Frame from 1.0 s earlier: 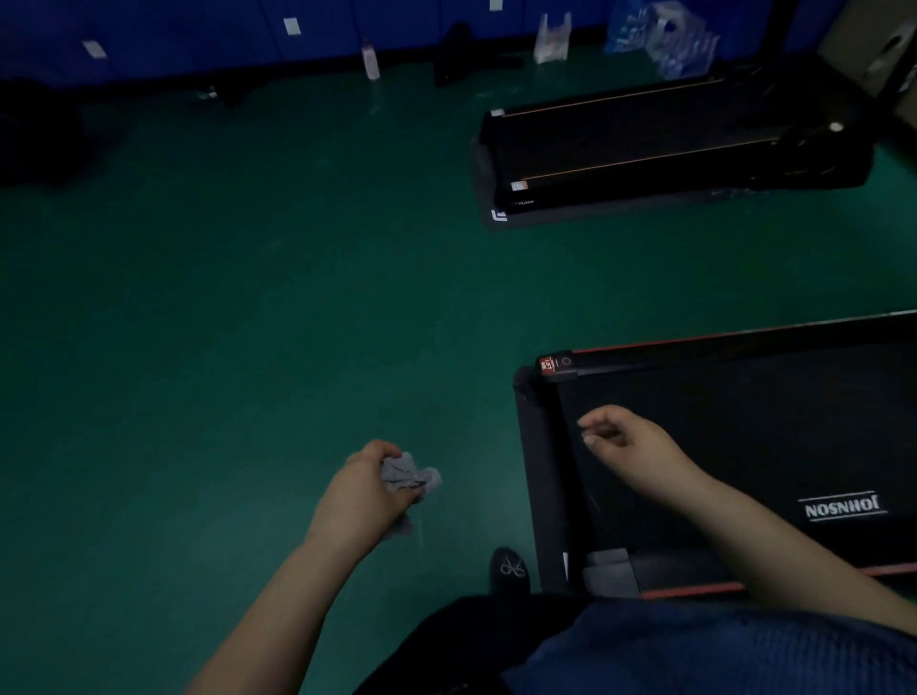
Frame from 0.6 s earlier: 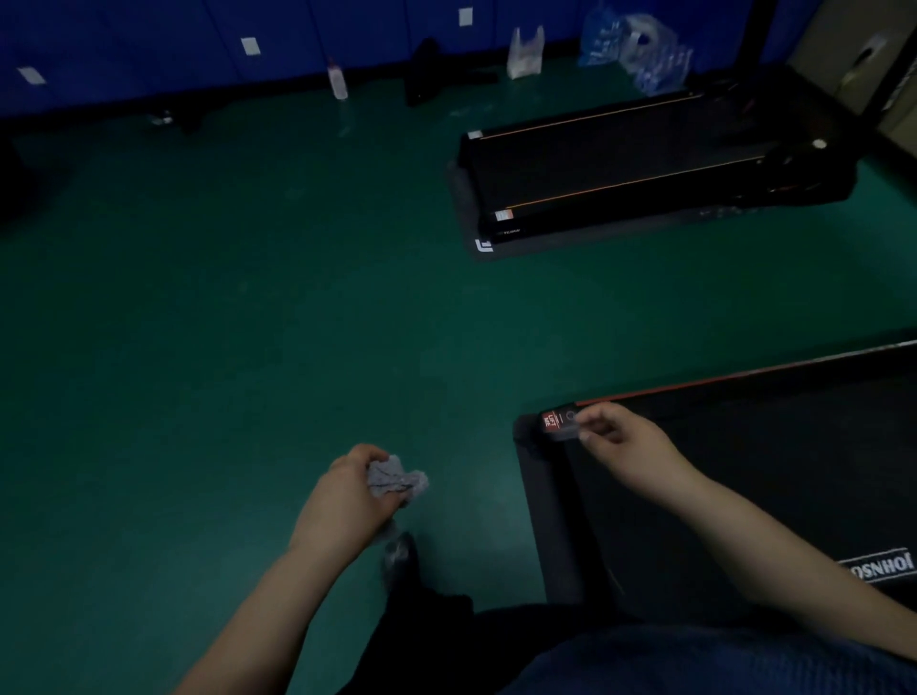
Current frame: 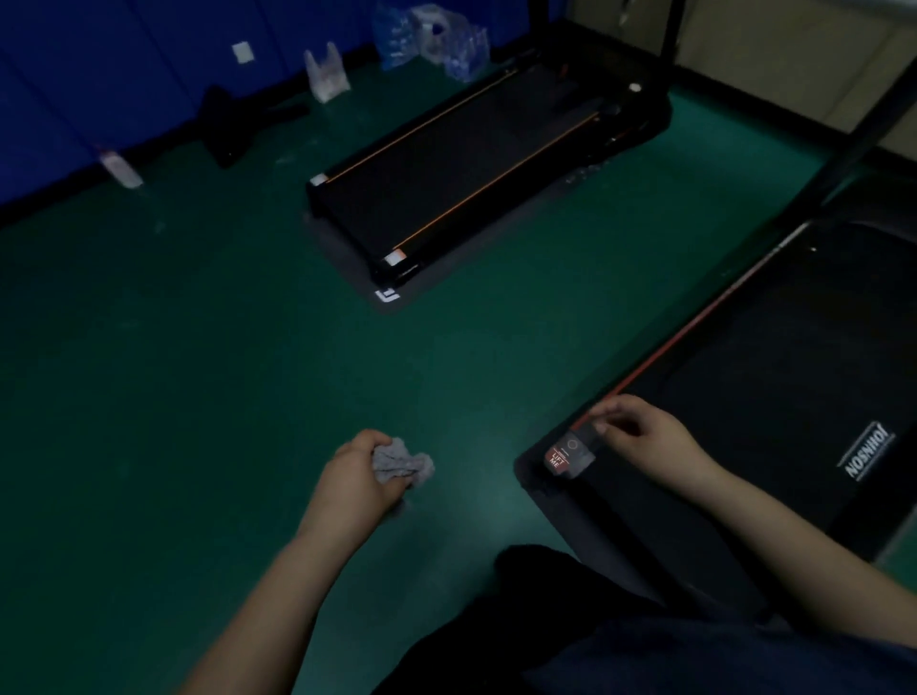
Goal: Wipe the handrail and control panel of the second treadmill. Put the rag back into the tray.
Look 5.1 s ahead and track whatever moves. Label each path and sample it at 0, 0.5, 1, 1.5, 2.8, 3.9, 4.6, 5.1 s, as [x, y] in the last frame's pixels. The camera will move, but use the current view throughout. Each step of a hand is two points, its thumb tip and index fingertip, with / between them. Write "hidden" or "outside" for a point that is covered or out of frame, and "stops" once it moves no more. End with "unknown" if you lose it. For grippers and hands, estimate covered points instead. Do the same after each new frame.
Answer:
crumpled gray rag: [400, 466] [435, 279] [451, 176] [525, 105] outside outside outside outside
left hand: [407, 475]/[391, 441] [438, 287]/[429, 263] [451, 179]/[452, 164] [523, 109]/[530, 95] outside outside outside outside
right hand: [596, 429]/[591, 418] [584, 278]/[581, 270] [579, 187]/[579, 180] [623, 141]/[625, 137] outside outside outside outside

